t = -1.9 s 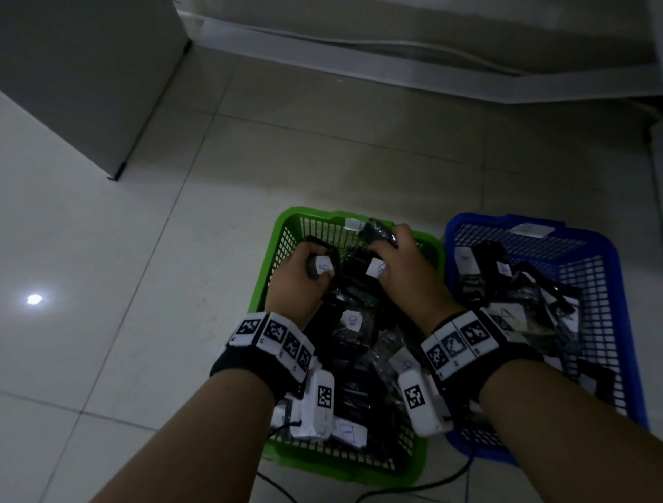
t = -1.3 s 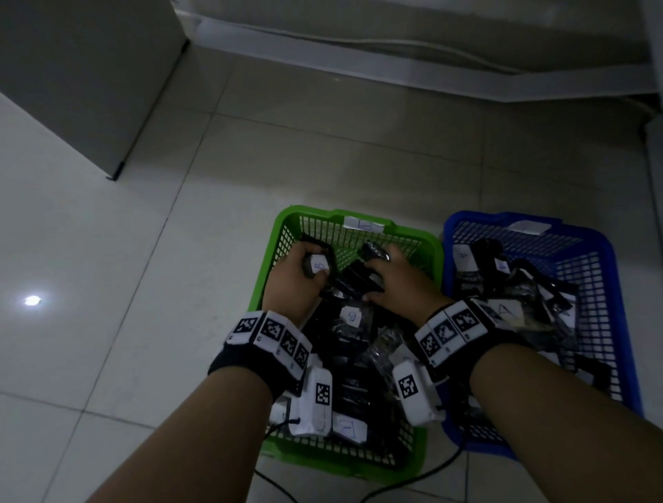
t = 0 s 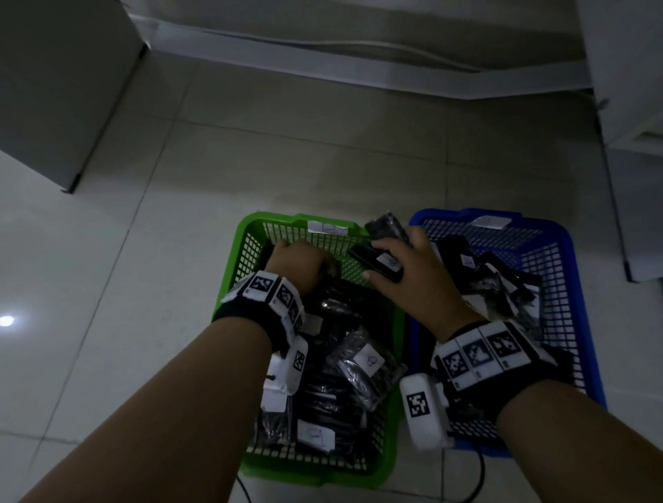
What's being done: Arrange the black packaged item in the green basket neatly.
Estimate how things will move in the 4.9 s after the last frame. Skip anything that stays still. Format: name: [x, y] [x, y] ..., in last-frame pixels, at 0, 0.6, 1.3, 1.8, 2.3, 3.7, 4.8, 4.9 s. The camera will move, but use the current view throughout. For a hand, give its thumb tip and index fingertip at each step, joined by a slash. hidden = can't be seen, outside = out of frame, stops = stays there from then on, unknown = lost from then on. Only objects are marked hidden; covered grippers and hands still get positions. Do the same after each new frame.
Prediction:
bunch of black wrapped packets: [381, 249] [387, 246] [359, 249] [349, 260] [347, 261] [342, 269] [333, 269] [333, 259]
left hand: [330, 279]/[334, 275] [331, 283]/[335, 272] [322, 264]/[317, 270] [312, 270]/[319, 261] [326, 296]/[328, 301] [290, 260]/[299, 249] [294, 273]/[297, 259] [305, 280]/[300, 262]
right hand: [366, 275]/[375, 245] [378, 269]/[380, 241] [355, 278]/[358, 244] [354, 291]/[351, 261] [359, 283]/[349, 257] [369, 271]/[356, 269] [359, 281]/[355, 266] [354, 271]/[353, 251]

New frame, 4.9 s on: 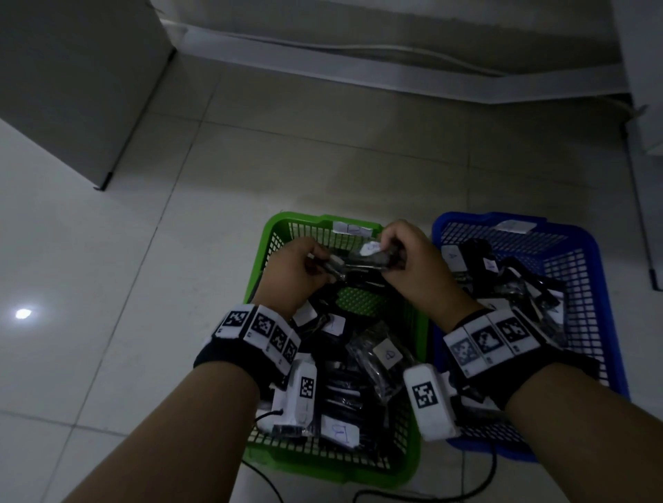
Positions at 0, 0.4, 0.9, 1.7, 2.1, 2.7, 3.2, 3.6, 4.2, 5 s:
bunch of black wrapped packets: [365, 258] [337, 254] [340, 264] [338, 261] [294, 259] [285, 261] [285, 261] hidden hidden hidden
black packet with red B label: hidden hidden [310, 304] [310, 304] [310, 304] [316, 304] [317, 243] [293, 237] [297, 238] [300, 242]
left hand: [330, 280]/[326, 261] [333, 254]/[319, 255] [300, 260]/[303, 246] [304, 260]/[305, 246] [273, 289]/[268, 268] [272, 306]/[264, 279] [261, 299]/[261, 279] [262, 295]/[268, 275] [265, 272]/[292, 252] [272, 275]/[281, 237]
right hand: [380, 272]/[381, 252] [344, 261]/[343, 248] [366, 290]/[357, 263] [345, 278]/[338, 245] [317, 267]/[301, 245] [316, 312]/[328, 287] [329, 225]/[326, 226] [326, 242]/[324, 230] [301, 299]/[311, 291] [318, 262]/[329, 238]

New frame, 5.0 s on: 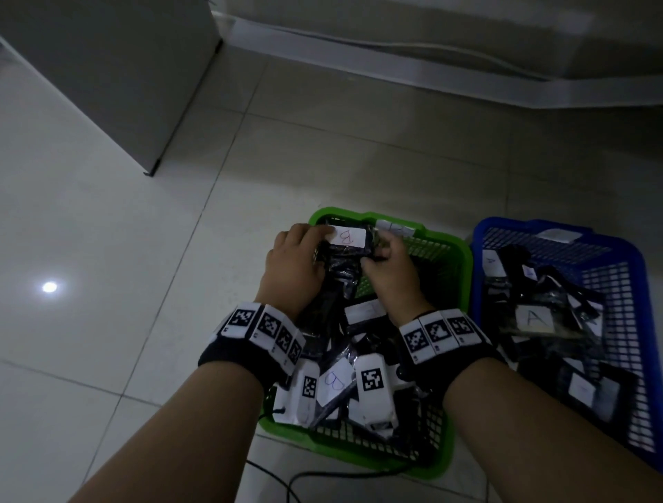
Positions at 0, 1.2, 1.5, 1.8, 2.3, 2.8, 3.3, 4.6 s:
black packet with red B label: [347, 239] [345, 241] [339, 251] [352, 239] [343, 244] stops
shiny packet with small B label: [420, 351] [420, 351] [420, 351] [420, 351] [420, 351] [420, 351] [420, 351] [414, 300]
left hand: [316, 268]/[326, 232] [330, 268]/[316, 233] [322, 273]/[325, 242] [321, 261]/[319, 235] [321, 274]/[312, 256] [344, 324]/[328, 290] [343, 325]/[333, 285] [349, 319]/[342, 295]
right hand: [361, 259]/[372, 236] [357, 243]/[356, 237] [349, 260]/[344, 254] [359, 249]/[356, 247] [362, 288]/[363, 282] [412, 271]/[410, 257] [410, 282]/[425, 286] [398, 319]/[409, 265]

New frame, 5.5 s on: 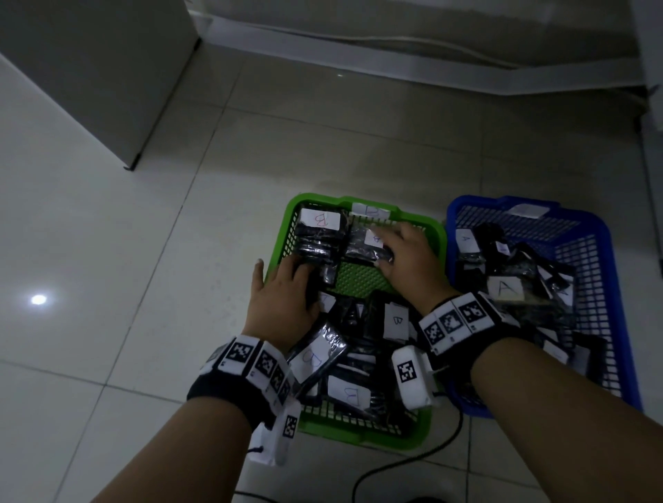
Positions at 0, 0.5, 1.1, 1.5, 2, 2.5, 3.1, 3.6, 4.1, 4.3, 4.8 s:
flat black packet with white label: [393, 320] [389, 336] [389, 322] [387, 337] [395, 272] [377, 301] hidden hidden hidden hidden hidden
black packet with blue B label: hidden hidden hidden hidden [366, 328] [358, 330] [362, 312] [372, 303] stops
left hand: [319, 300]/[311, 266] [351, 321]/[354, 287] [360, 317]/[359, 295] [361, 323]/[361, 295] [342, 327]/[348, 309] [336, 311]/[347, 303] [346, 297]/[353, 282] [342, 286]/[342, 275] [339, 270]/[348, 262] [345, 270]/[348, 264] [348, 271]/[354, 258]
right hand: [383, 261]/[379, 232] [379, 347]/[383, 307] [390, 338]/[387, 286] [385, 352]/[389, 316] [392, 279]/[395, 244] [386, 296]/[387, 284] [364, 318]/[368, 297] [376, 322]/[385, 299] [391, 321]/[384, 297] [386, 323]/[385, 297] [388, 330]/[383, 299]

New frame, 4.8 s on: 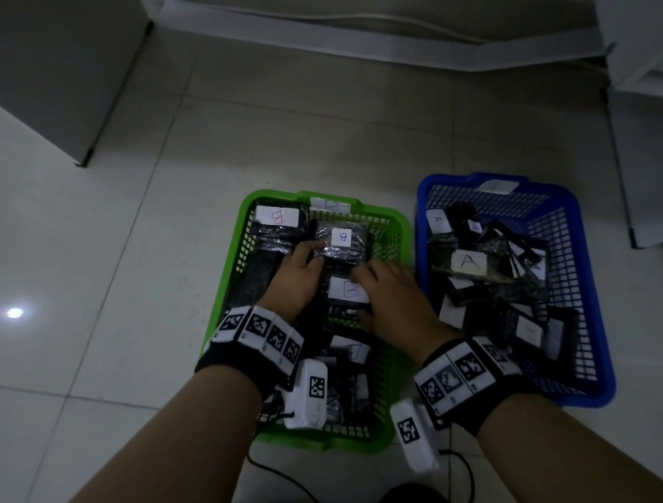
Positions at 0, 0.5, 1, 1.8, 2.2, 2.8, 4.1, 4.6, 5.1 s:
long black packet with B label: hidden hidden hidden [276, 360] [276, 360] [276, 360] [345, 284] [351, 277] [358, 287]
black packet with blue B label: [347, 289] [340, 232] [342, 230] [347, 235] stops
short black packet with white label: hidden [350, 348] [350, 348] [329, 336] [337, 324] [349, 308] [352, 322] stops
left hand: [318, 259]/[324, 245] [308, 260]/[312, 241] [280, 253]/[285, 228] [276, 312]/[280, 296] [273, 324]/[276, 308] [274, 304]/[264, 281] [326, 296]/[331, 271] [320, 294]/[316, 257] [321, 349]/[322, 333]
right hand: [362, 316]/[355, 285] [364, 254]/[354, 235] [348, 269]/[337, 246] [332, 334]/[326, 321] [352, 318]/[341, 299] [366, 300]/[357, 287] [365, 306]/[363, 294] [381, 277]/[368, 262] [343, 344]/[344, 335]

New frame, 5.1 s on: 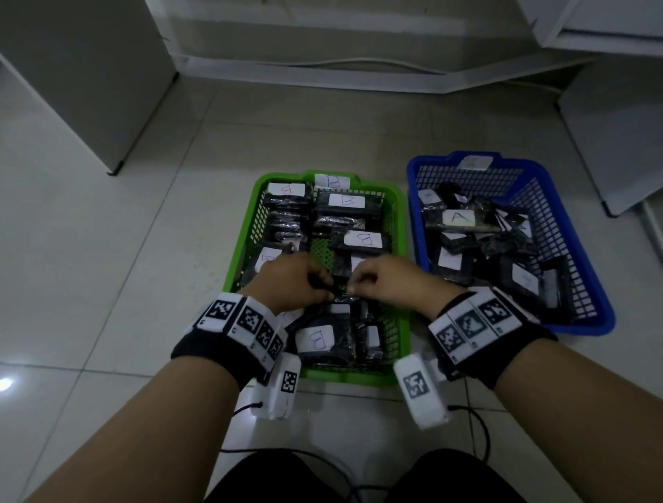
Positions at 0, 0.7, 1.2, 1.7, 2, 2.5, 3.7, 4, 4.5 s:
wide black packet with B label: [320, 339] [320, 339] [320, 339] [320, 339] [327, 331] [345, 341] [343, 308] [345, 342] [346, 341]
black packet with white label: hidden [309, 268] [308, 268] [317, 275] [303, 268] [302, 276] [294, 271] [294, 273] [302, 279]
left hand: [331, 297]/[331, 286] [287, 260]/[290, 251] [286, 260]/[289, 250] [294, 265]/[300, 257] [278, 261]/[288, 250] [284, 268]/[290, 252] [269, 263]/[279, 250] [270, 263]/[279, 250] [281, 267]/[285, 253]
right hand: [351, 289]/[351, 285] [375, 310]/[362, 307] [364, 300]/[354, 298] [340, 302]/[343, 290] [329, 337]/[333, 302] [353, 349]/[359, 317] [345, 327]/[348, 284] [354, 353]/[362, 322] [347, 328]/[337, 307]

